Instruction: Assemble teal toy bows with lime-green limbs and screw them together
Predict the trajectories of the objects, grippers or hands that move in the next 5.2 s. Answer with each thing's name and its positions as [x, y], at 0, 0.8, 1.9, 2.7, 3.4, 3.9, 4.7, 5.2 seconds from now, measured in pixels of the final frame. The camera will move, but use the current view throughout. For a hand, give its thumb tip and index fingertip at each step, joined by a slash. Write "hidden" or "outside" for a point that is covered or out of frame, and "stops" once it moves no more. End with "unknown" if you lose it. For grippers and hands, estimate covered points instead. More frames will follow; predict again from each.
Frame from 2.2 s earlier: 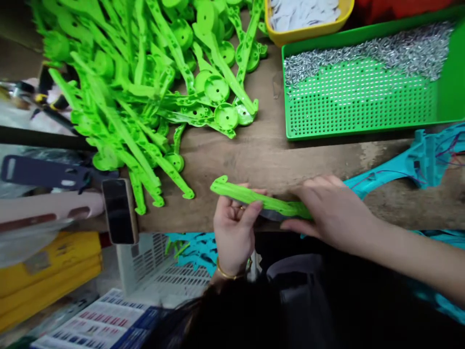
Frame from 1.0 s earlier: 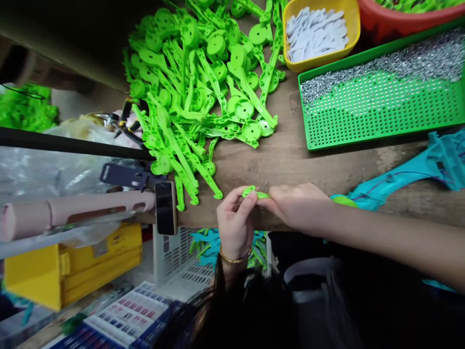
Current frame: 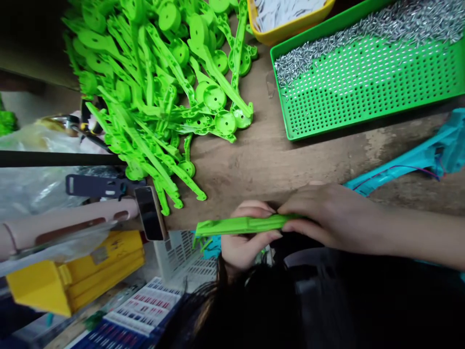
teal bow body with wires: [445, 147] [445, 147] [380, 180] [349, 171] [340, 180] [328, 168] stops
assembled green limb with clear blade: [256, 225] [262, 216] [232, 187] stops
left hand: [282, 235]/[273, 217] [235, 211]/[236, 204] [276, 229]/[266, 230] [340, 191]/[338, 183] [368, 195]/[362, 185] outside outside outside
right hand: [283, 227]/[280, 221] [274, 232]/[281, 215] outside unknown

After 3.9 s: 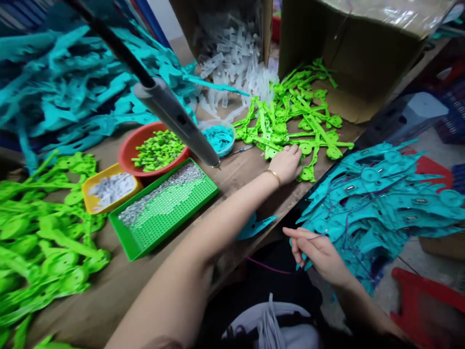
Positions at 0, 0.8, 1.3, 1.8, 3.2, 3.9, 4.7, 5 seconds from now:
green limb half shell: [291, 143] [252, 198] [250, 195] [238, 191] [249, 184] stops
left hand: [300, 168]/[298, 159] [254, 238]/[255, 217] [249, 227]/[252, 210] [258, 213]/[259, 207] [252, 193]/[253, 191] stops
right hand: [297, 237]/[280, 233] [277, 221]/[271, 215] [274, 221]/[269, 217] [253, 210]/[247, 205] [250, 176]/[253, 176] stops

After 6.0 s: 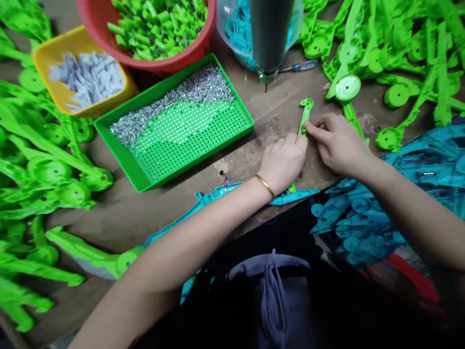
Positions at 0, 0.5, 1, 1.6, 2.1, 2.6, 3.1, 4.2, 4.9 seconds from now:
green limb half shell: [302, 131] [299, 149] [299, 149] [301, 146] [301, 148] stops
left hand: [300, 148]/[300, 147] [292, 153]/[298, 145] [298, 150]/[299, 147] [295, 156]/[296, 154] [295, 163]/[296, 160] [295, 164]/[298, 163] [293, 163]/[293, 164] [292, 163]/[289, 165] [295, 172]/[291, 172]
right hand: [314, 139]/[302, 127] [309, 147]/[303, 136] [304, 151]/[297, 145] [303, 157]/[297, 156] [303, 163]/[297, 161] [304, 165]/[297, 163] [302, 163]/[295, 155] [300, 165]/[295, 162] [300, 164]/[299, 165]

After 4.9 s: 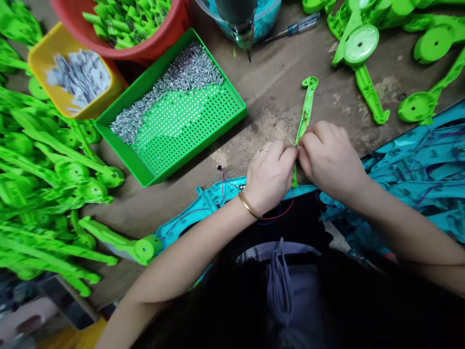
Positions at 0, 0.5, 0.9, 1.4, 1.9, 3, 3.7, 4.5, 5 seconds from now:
green limb half shell: [301, 133] [300, 129] [298, 133] [299, 136] [298, 134] [297, 133] [297, 131] [299, 124] [297, 132]
left hand: [295, 157]/[292, 157] [293, 158]/[292, 159] [294, 158]/[291, 159] [294, 158]/[290, 159] [293, 157]/[290, 159] [292, 162]/[291, 155] [297, 170]/[282, 164] [289, 163]/[289, 163] [284, 173]/[288, 166]
right hand: [301, 147]/[301, 149] [305, 160]/[294, 151] [306, 156]/[295, 148] [307, 134]/[296, 128] [305, 136]/[298, 132] [308, 141]/[297, 137] [296, 156]/[290, 153] [300, 157]/[291, 156] [292, 159]/[291, 158]

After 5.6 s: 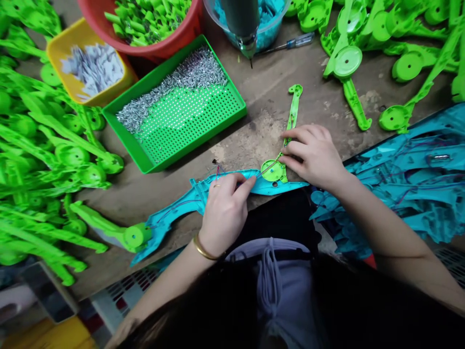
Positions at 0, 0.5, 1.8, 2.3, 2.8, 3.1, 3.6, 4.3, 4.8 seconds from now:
green limb half shell: [288, 134] [287, 131] [276, 138] [276, 138] [276, 138] [274, 143] [277, 144] [276, 142] [277, 141]
translucent plastic blade: hidden hidden hidden hidden hidden [312, 100] [292, 138] [284, 140] [290, 140]
left hand: [244, 188]/[255, 179] [250, 182]/[253, 181] [237, 184]/[236, 183] [249, 193]/[241, 178] [247, 192]/[242, 176] [267, 190]/[264, 174] [281, 189]/[268, 163] [283, 191]/[269, 162] [283, 192]/[279, 166]
right hand: [281, 159]/[282, 157] [271, 174]/[266, 167] [247, 200]/[246, 180] unknown

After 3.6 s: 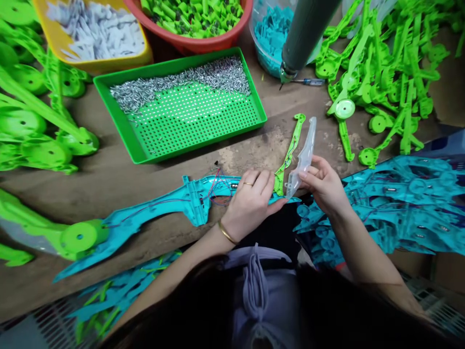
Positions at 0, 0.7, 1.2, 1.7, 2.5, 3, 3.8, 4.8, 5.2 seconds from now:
translucent plastic blade: [304, 158] [296, 158] [296, 158] [297, 158] [297, 157] [299, 161] [297, 168] stops
small screwdriver: [308, 81] [308, 81] [308, 81] [308, 81] [369, 75] [319, 112] [300, 136] [329, 102] [324, 98]
left hand: [286, 200]/[276, 175] [289, 202]/[277, 174] [288, 203]/[287, 179] [286, 210]/[285, 180] [285, 206]/[286, 184] [287, 212]/[287, 190] stops
right hand: [299, 174]/[303, 160] [290, 165]/[298, 159] [299, 140]/[305, 117] [302, 109]/[304, 106] [383, 83]/[384, 73] [308, 126]/[312, 110] [292, 149]/[295, 149] [316, 105]/[316, 109] [333, 103]/[328, 98]

